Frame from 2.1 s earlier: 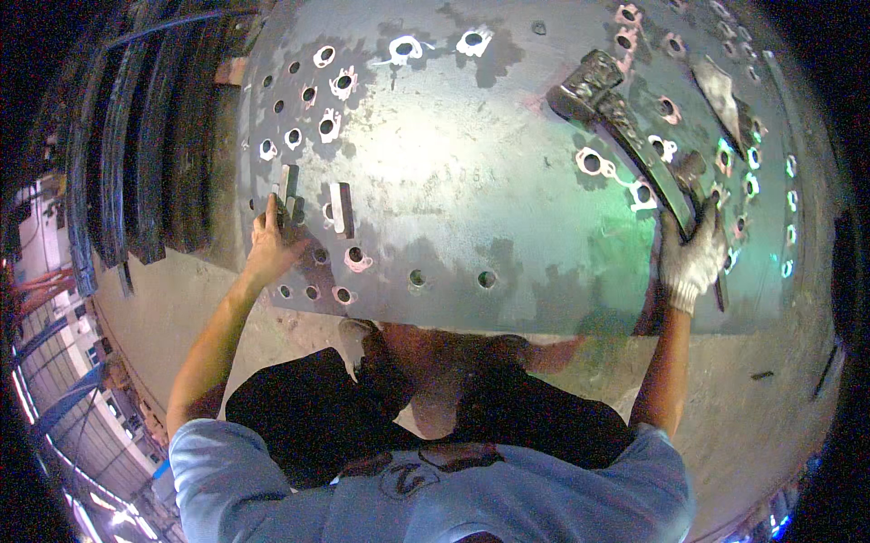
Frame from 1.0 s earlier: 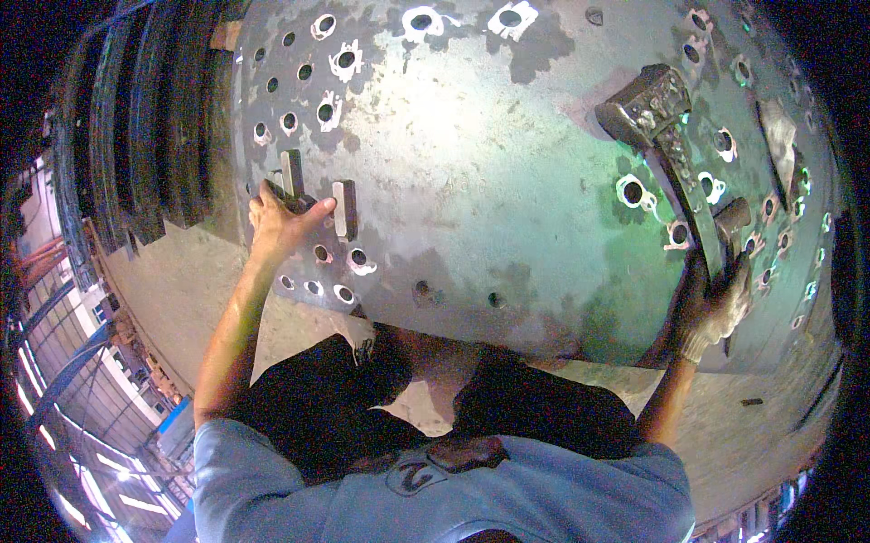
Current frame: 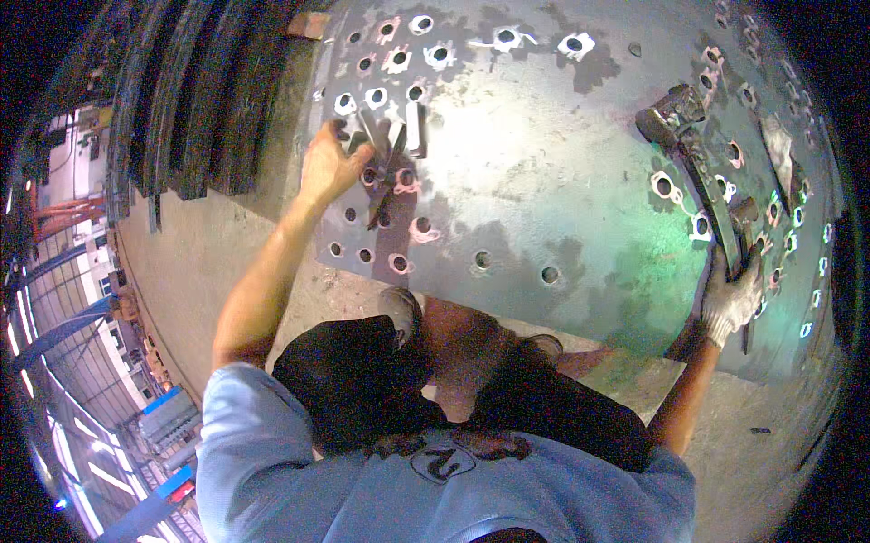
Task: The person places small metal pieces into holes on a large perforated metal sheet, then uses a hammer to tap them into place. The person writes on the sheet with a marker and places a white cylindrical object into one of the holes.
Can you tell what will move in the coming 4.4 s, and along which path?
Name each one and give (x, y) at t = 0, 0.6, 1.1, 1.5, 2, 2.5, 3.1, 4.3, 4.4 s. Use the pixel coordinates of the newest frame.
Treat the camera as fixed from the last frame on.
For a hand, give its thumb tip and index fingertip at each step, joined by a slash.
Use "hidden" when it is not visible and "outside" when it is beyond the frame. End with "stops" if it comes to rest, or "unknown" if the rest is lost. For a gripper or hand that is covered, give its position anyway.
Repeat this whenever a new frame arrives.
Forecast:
bunch of small metal punches: (382, 136) (387, 122) (396, 135) (411, 115) (364, 146) (283, 259) hidden (322, 294) (322, 294)
left hand: (376, 148)/(343, 133) (353, 139)/(338, 138) (399, 142)/(371, 129) (433, 125)/(382, 112) (387, 145)/(365, 125) (293, 250)/(297, 257) (335, 205)/(318, 191) (323, 171)/(332, 155) (342, 162)/(354, 148)
right hand: (723, 249)/(759, 245) (725, 244)/(762, 240) (727, 245)/(762, 242) (724, 245)/(761, 241) (716, 242)/(743, 246) (704, 211)/(744, 208) (718, 217)/(750, 208) (715, 227)/(744, 206) (714, 233)/(744, 211)

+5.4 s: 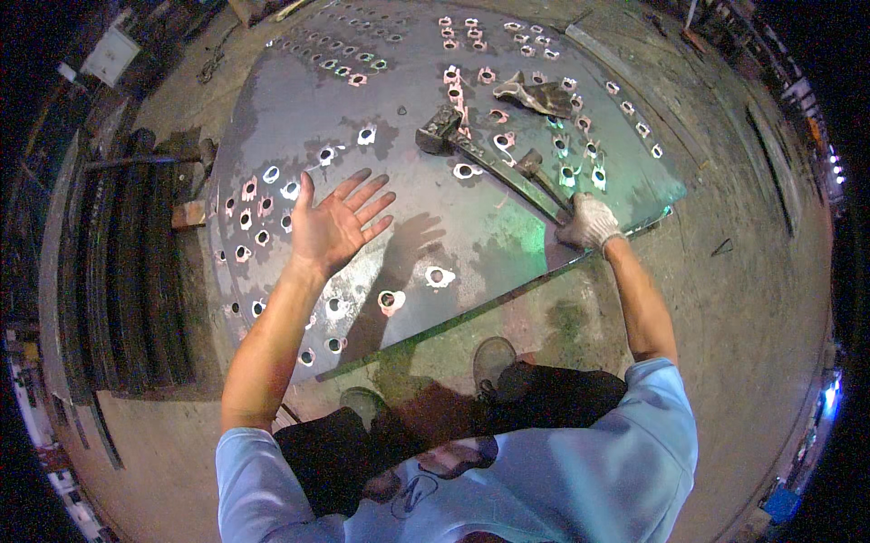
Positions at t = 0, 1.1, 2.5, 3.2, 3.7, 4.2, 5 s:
large sledge hammer: (478, 157) (464, 158) (552, 367) stops
small hammer: (544, 183) (499, 159) (597, 365) stops
dirty loose work glove: (536, 95) (536, 95) (529, 94) (579, 305) stops
left hand: (302, 174)/(370, 174) (359, 208)/(376, 207) (385, 227)/(389, 218) (278, 360)/(286, 358) (216, 291)/(344, 308) outside outside
right hand: (562, 231)/(581, 209) (496, 207)/(514, 199) (534, 132)/(540, 113) (611, 407)/(623, 394) outside (694, 532)/(691, 529) (720, 534)/(720, 528)

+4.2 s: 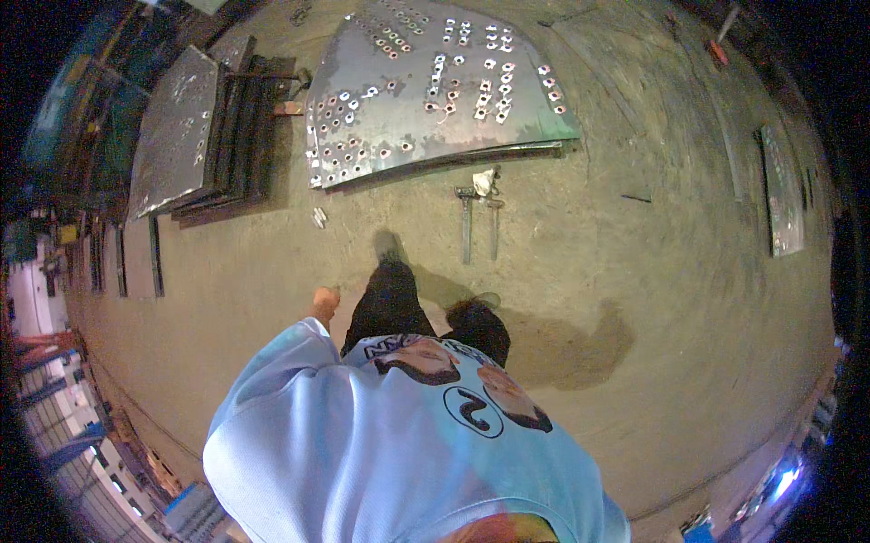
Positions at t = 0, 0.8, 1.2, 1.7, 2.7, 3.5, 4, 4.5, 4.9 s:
left hand: (344, 298)/(334, 293) (389, 423)/(385, 422) (447, 412)/(440, 414) (564, 311)/(552, 314) (760, 80)/(766, 93) unknown
right hand: (531, 364)/(535, 369) (566, 405)/(571, 404) (626, 394)/(629, 392) (738, 313)/(736, 311) (773, 232)/(774, 231) (763, 59)/(764, 58) unknown

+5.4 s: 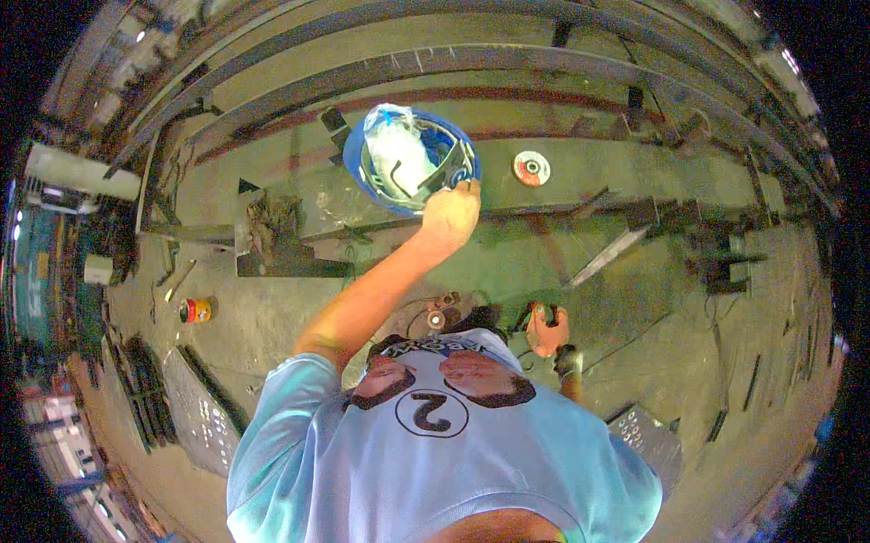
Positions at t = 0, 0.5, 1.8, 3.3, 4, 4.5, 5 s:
white paint marker: hidden hidden (423, 176) (274, 486) (330, 503) (306, 507) (271, 505)
left hand: (467, 200)/(467, 189) (480, 202)/(478, 200) (345, 214)/(346, 205) (288, 489)/(286, 487) (337, 506)/(339, 507) (312, 511)/(311, 511) (289, 506)/(288, 507)
right hand: (550, 326)/(554, 330) (564, 299)/(551, 301) (478, 244)/(472, 231) (271, 456)/(262, 452) (310, 410)/(309, 405) (305, 433)/(309, 430) (286, 454)/(283, 447)

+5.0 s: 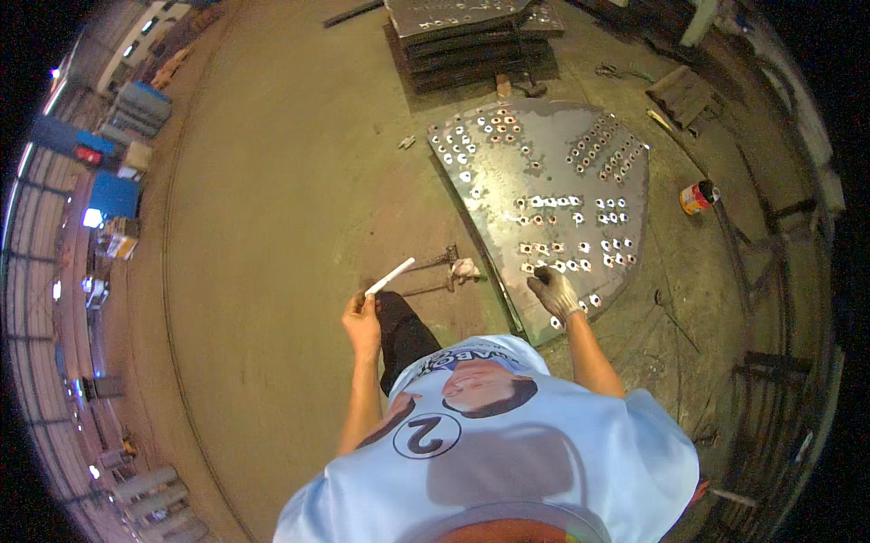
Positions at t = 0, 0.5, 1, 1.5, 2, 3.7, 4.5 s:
white paint marker: (389, 277) (456, 235) (511, 230) (542, 240) (542, 240) (585, 203) (542, 256)
white knit work glove: hidden hidden hidden hidden (538, 208) (520, 213) (520, 213)
left hand: (397, 326)/(395, 322) (436, 234)/(436, 234) (489, 217)/(488, 218) (526, 196)/(529, 205) (531, 189)/(535, 191) (503, 164)/(509, 162) (517, 245)/(524, 240)
right hand: (552, 305)/(559, 295) (521, 275)/(529, 274) (473, 208)/(486, 210) (528, 186)/(543, 188) (519, 192)/(537, 192) (567, 203)/(564, 210) (539, 238)/(536, 244)

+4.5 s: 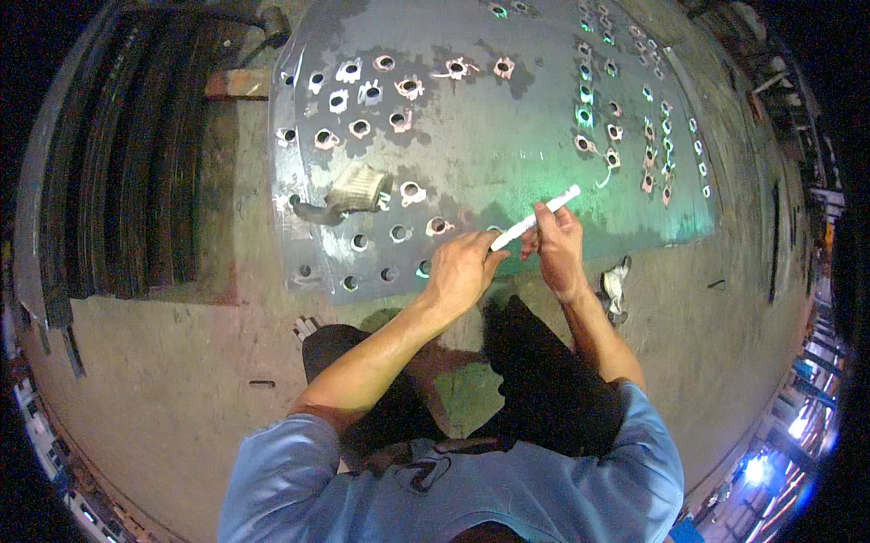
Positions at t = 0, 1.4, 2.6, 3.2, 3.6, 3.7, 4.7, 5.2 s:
white paint marker: (536, 219) (534, 47) (474, 16) (484, 20) (496, 14) (497, 14) (509, 18) (505, 18)
white marker cap: (498, 244) (447, 267) (430, 263) stops
left hand: (505, 256)/(495, 231) (454, 269)/(445, 275) (436, 264)/(431, 265) stops
right hand: (543, 201)/(538, 213) (520, 44)/(517, 52) (457, 20)/(471, 26) (465, 23)/(477, 29) (480, 16)/(488, 25) (482, 16)/(492, 25) (493, 18)/(503, 27) (491, 19)/(502, 27)

